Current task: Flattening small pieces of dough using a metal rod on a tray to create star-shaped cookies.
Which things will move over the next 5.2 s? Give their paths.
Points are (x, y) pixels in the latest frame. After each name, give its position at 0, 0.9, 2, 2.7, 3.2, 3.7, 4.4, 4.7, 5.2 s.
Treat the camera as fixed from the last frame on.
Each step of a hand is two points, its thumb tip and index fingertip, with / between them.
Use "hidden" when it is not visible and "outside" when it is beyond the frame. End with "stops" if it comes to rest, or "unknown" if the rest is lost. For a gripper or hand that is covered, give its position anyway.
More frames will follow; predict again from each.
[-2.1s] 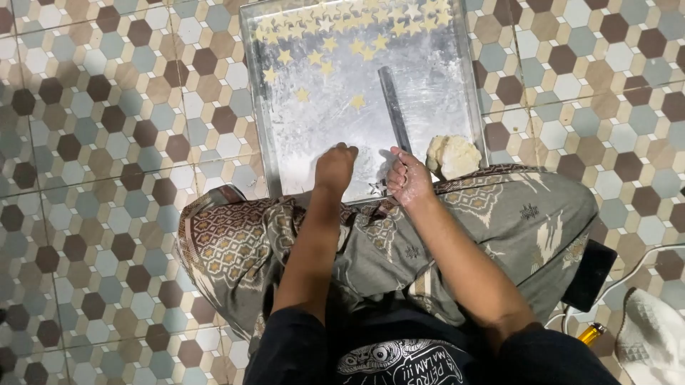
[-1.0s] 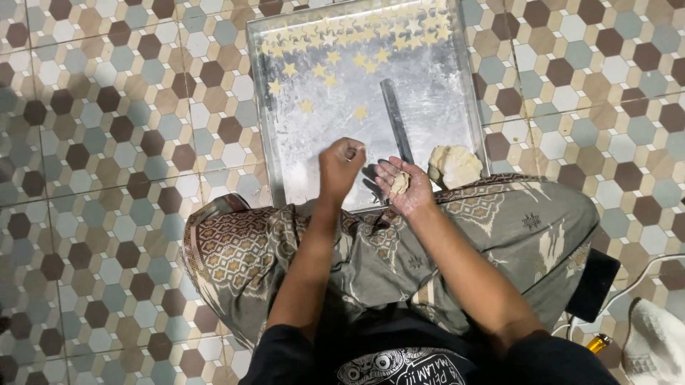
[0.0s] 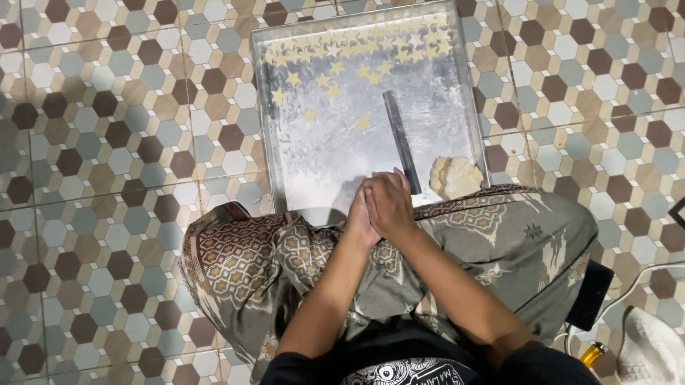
metal rod: (401, 140) (399, 136) (363, 140) (399, 108) (395, 101) (390, 129) (386, 106) (387, 111) (394, 104)
star-shaped cookie: (363, 123) (363, 123) (344, 112) (350, 107) stops
star-shaped cookie: (374, 78) (374, 78) (374, 78) (374, 78) (374, 78) (374, 78) (372, 65) stops
left hand: (365, 178)/(381, 180) (294, 163)/(310, 155) (282, 155)/(291, 169) (285, 154)/(295, 167) stops
right hand: (366, 189)/(365, 185) (407, 156)/(419, 154) (379, 161)/(389, 154) (407, 128)/(420, 122) (403, 122)/(417, 114) (399, 151)/(413, 144) (395, 128)/(408, 119) (397, 134)/(410, 127) (400, 125)/(414, 118)

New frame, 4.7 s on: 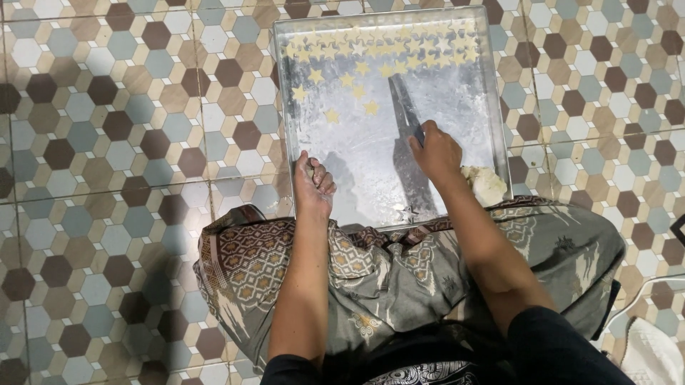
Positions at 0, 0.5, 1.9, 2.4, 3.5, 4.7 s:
metal rod: (411, 115) (417, 110) (402, 105) (383, 112) (367, 103) (373, 99)
right hand: (414, 140)/(426, 133) (417, 131)/(430, 125) (405, 127)/(417, 120) (390, 137)/(401, 129) (372, 126)/(381, 121) (375, 119)/(388, 114)

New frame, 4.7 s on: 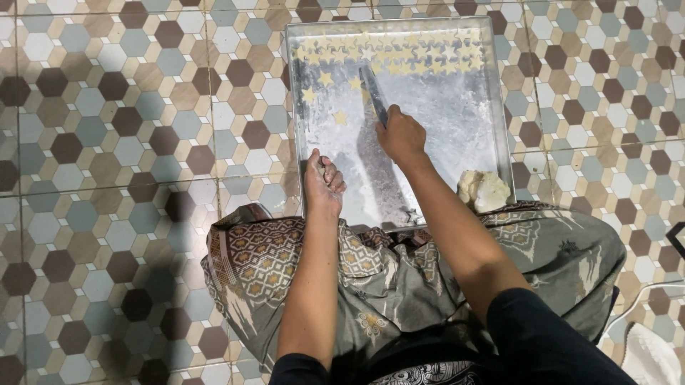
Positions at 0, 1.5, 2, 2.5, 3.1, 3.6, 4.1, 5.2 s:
metal rod: (378, 105) (370, 123) (375, 111) (374, 108) (395, 136) (392, 128) (377, 116) (372, 112)
star-shaped cookie: (354, 82) (354, 81) (361, 67) stops
star-shaped cookie: (365, 94) (365, 94) (365, 94) (365, 94) (365, 94) (366, 91) (354, 79) (347, 73)
right hand: (380, 124)/(392, 120) (375, 145)/(385, 141) (377, 132)/(388, 126) (376, 128)/(386, 123) (402, 161)/(410, 152) (403, 151)/(409, 141) (387, 140)/(395, 131) (379, 133)/(387, 124)

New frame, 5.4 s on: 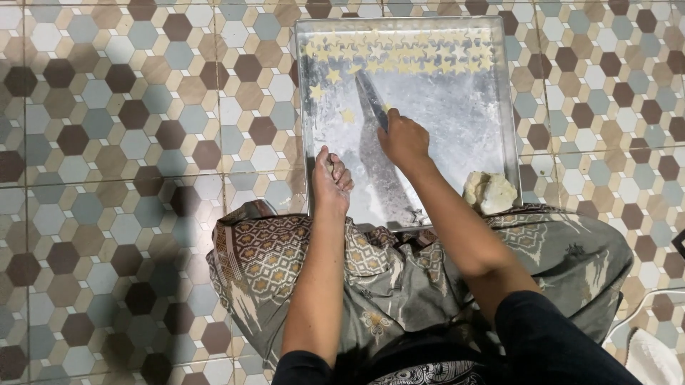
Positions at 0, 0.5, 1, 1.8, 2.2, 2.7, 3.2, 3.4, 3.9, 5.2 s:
metal rod: (377, 109) (365, 111) (369, 105) (352, 120) (347, 110) (349, 110) (353, 107) (351, 103) (359, 98) (335, 123)
right hand: (383, 131)/(392, 124) (372, 133)/(381, 127) (372, 125)/(383, 119) (360, 142)/(368, 133) (354, 135)/(364, 128) (353, 133)/(364, 128) (356, 128)/(367, 124) (353, 124)/(364, 120) (363, 121)/(374, 116) (344, 144)/(352, 136)

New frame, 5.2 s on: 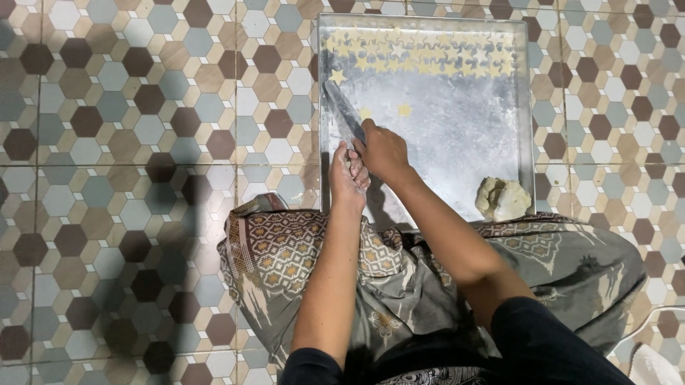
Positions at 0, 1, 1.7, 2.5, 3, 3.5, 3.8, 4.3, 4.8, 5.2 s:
metal rod: (351, 119) (350, 104) (364, 117) (362, 106) (418, 170) (391, 153) (372, 143) (387, 141) (368, 127) (356, 113)
star-shaped cookie: (365, 113) (365, 113) (365, 113) (365, 113) (365, 113) (364, 114) (354, 103) (353, 104) (339, 91) (326, 82)
right hand: (359, 140)/(367, 133) (355, 123)/(364, 119) (370, 139)/(379, 134) (372, 130)/(379, 122) (431, 194)/(434, 180) (402, 176)/(406, 163) (382, 169)/(387, 156) (398, 167)/(402, 153) (379, 152)/(385, 139) (367, 138)/(373, 126)

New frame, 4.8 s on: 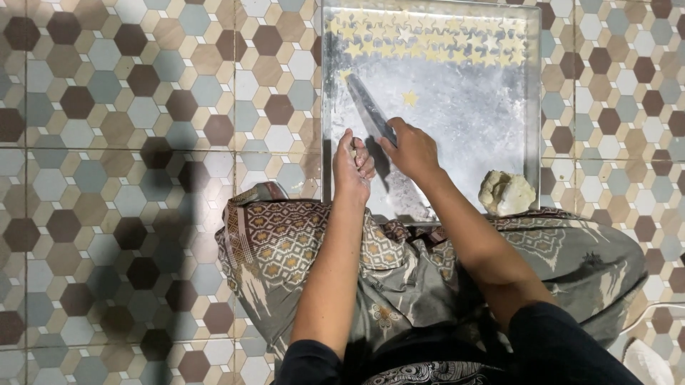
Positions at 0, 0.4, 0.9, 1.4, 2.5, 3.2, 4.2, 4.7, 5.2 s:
metal rod: (375, 113) (363, 98) (351, 108) (352, 99) (372, 91) (444, 139) (410, 125) (397, 147) (376, 127)
star-shaped cookie: (346, 74) (332, 64) (333, 63) (335, 58) (337, 52) stops
star-shaped cookie: (410, 98) (410, 98) (410, 98) (410, 98) (410, 98) (410, 99) (374, 99) (357, 104) (348, 85)
right hand: (385, 140)/(391, 127) (373, 125)/(380, 113) (363, 132)/(368, 121) (363, 126)/(369, 115) (379, 117)/(388, 107) (456, 167)/(462, 151) (424, 153)/(429, 135) (412, 173)/(412, 156) (391, 155)/(393, 139)

